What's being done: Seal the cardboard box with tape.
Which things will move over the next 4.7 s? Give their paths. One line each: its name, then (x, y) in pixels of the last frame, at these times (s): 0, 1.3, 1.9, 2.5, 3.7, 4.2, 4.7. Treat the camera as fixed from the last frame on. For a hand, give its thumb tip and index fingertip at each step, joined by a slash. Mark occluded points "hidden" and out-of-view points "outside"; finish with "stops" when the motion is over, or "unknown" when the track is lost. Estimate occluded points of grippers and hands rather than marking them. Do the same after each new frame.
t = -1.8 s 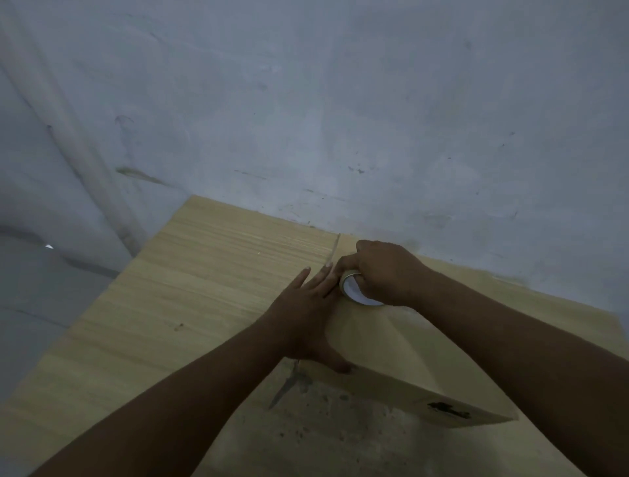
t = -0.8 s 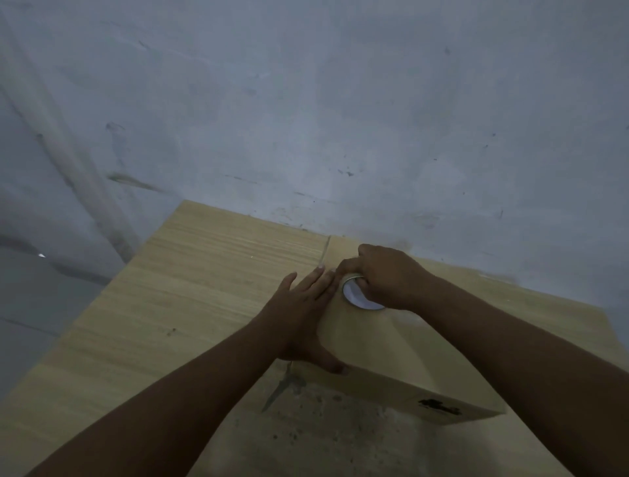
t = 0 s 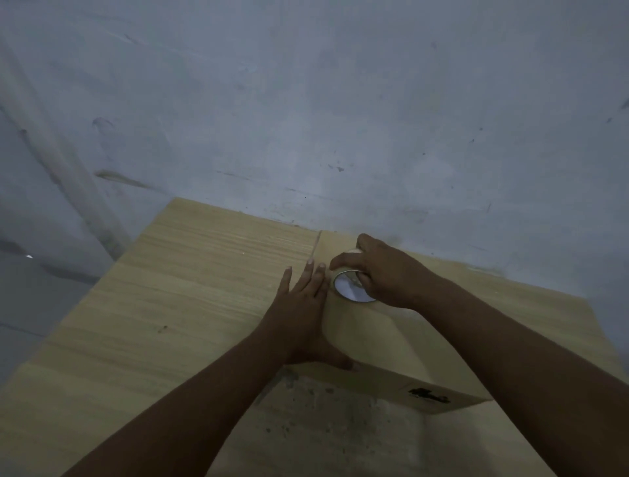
roll of clear packing tape: (353, 283) (367, 287) (365, 287) (363, 285) (376, 290) stops
left hand: (352, 362)/(334, 269) (356, 360)/(331, 266) (358, 361)/(330, 272) (354, 361)/(338, 277) (363, 360)/(332, 296) (359, 361)/(336, 277) (363, 363)/(340, 291)
right hand: (356, 267)/(330, 262) (367, 272)/(341, 270) (365, 274)/(341, 271) (371, 273)/(346, 256) (375, 272)/(351, 264) (369, 272)/(347, 263) (386, 275)/(360, 259)

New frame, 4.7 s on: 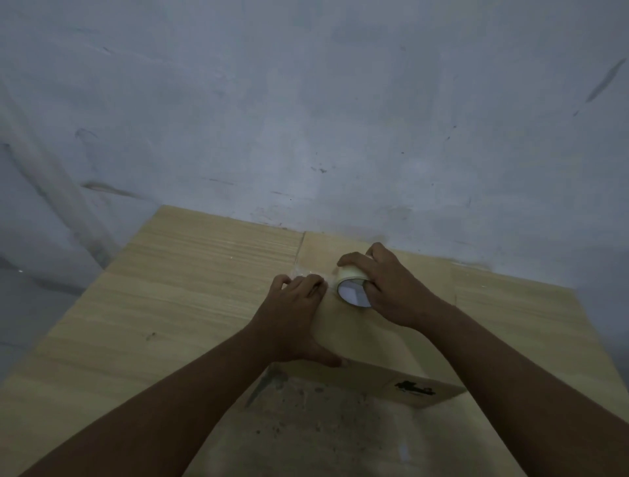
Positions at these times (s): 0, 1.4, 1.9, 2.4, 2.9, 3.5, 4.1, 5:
roll of clear packing tape: (355, 286) (358, 287) (355, 285) (357, 287) (363, 287) (363, 289) (361, 287) (375, 291)
left hand: (345, 359)/(323, 290) (354, 360)/(332, 291) (359, 360)/(339, 285) (356, 364)/(335, 290) (361, 361)/(346, 279) (362, 363)/(354, 276) (365, 365)/(351, 275) (371, 365)/(345, 287)
right hand: (365, 272)/(340, 257) (361, 267)/(337, 257) (357, 268)/(334, 261) (356, 269)/(332, 264) (362, 267)/(340, 265) (368, 272)/(345, 260) (371, 271)/(346, 258) (385, 273)/(356, 266)

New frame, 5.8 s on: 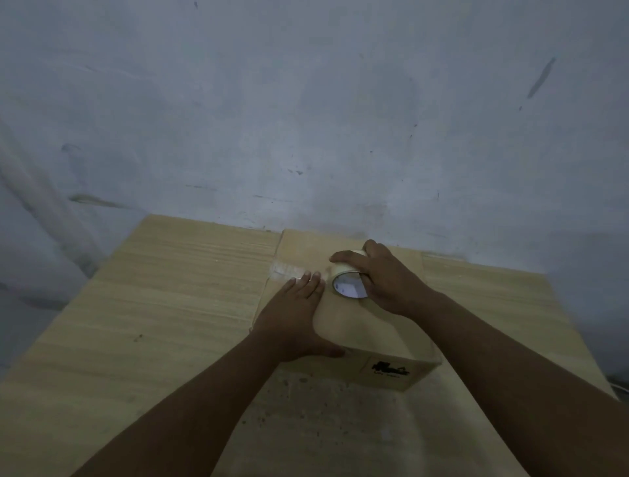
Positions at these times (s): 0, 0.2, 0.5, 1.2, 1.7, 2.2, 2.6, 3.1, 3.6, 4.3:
roll of clear packing tape: (350, 279) (350, 275) (353, 276) (357, 277) (354, 274) (355, 276) (355, 276) (356, 276) (358, 278) (369, 278)
left hand: (346, 348)/(324, 271) (346, 349)/(325, 270) (346, 350)/(325, 271) (345, 350)/(323, 269) (351, 347)/(331, 274) (349, 348)/(331, 275) (348, 346)/(331, 273) (351, 347)/(330, 273) (352, 349)/(334, 283) (356, 349)/(335, 278)
right hand: (354, 268)/(334, 253) (363, 260)/(335, 249) (360, 257)/(335, 252) (369, 261)/(340, 255) (341, 275)/(334, 252) (339, 267)/(336, 262) (339, 271)/(337, 263) (341, 269)/(339, 257) (342, 276)/(343, 261) (353, 274)/(349, 263)

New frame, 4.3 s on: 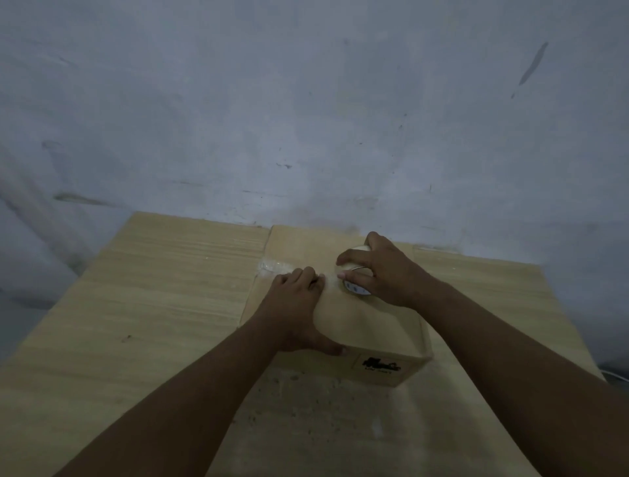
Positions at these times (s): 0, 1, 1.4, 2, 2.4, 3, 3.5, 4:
roll of clear packing tape: (358, 274) (354, 274) (354, 273) (362, 273) (364, 273) (369, 276) (370, 274) (375, 273)
left hand: (345, 347)/(324, 274) (348, 349)/(325, 281) (354, 348)/(330, 272) (355, 348)/(330, 272) (355, 349)/(330, 271) (361, 351)/(338, 273) (370, 348)/(346, 275) (372, 349)/(345, 271)
right hand: (341, 271)/(337, 259) (337, 275)/(339, 254) (340, 272)/(338, 255) (342, 279)/(343, 262) (344, 277)/(345, 260) (360, 271)/(351, 246) (360, 269)/(352, 246) (363, 272)/(354, 253)

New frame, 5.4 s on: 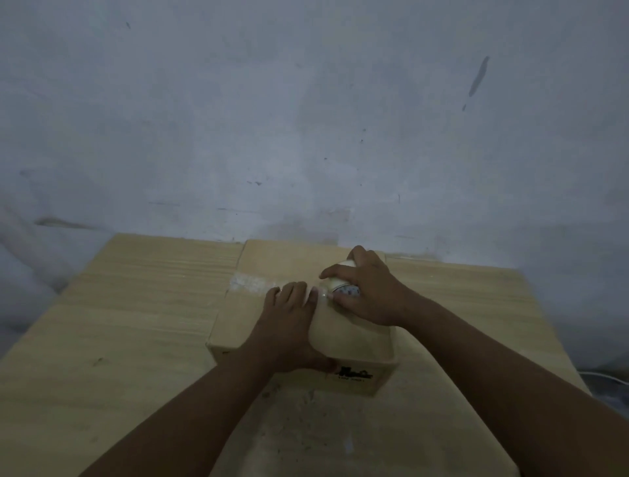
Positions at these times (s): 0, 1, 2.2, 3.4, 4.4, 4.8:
roll of clear packing tape: (344, 284) (345, 286) (348, 287) (350, 288) (363, 290) (361, 290)
left hand: (338, 362)/(313, 287) (344, 362)/(320, 292) (344, 361)/(320, 285) (351, 362)/(325, 284) (349, 361)/(326, 286) (357, 363)/(330, 284)
right hand: (327, 290)/(319, 272) (328, 287)/(321, 269) (332, 286)/(325, 273) (335, 289)/(327, 258) (369, 278)/(343, 261) (377, 278)/(344, 259)

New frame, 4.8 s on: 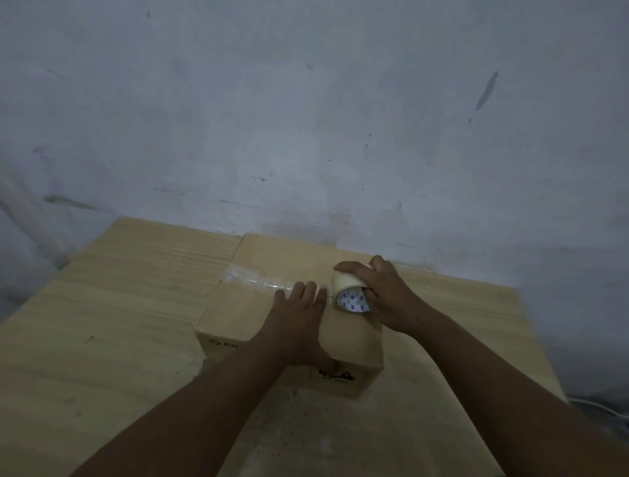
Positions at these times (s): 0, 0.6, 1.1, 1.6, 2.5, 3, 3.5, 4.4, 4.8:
roll of clear packing tape: (351, 292) (353, 292) (357, 294) (363, 293) (362, 290) (361, 290) (361, 290) (365, 288) (374, 288)
left hand: (340, 363)/(322, 284) (344, 365)/(326, 287) (346, 366)/(326, 283) (344, 363)/(325, 285) (352, 361)/(332, 288) (360, 360)/(336, 309) (360, 363)/(340, 295) stops
right hand: (368, 282)/(337, 259) (352, 287)/(337, 259) (346, 279)/(338, 265) (348, 282)/(341, 270) (348, 288)/(347, 268) (348, 289)/(343, 267) (348, 288)/(342, 267) (347, 292)/(349, 273) (355, 292)/(355, 271)

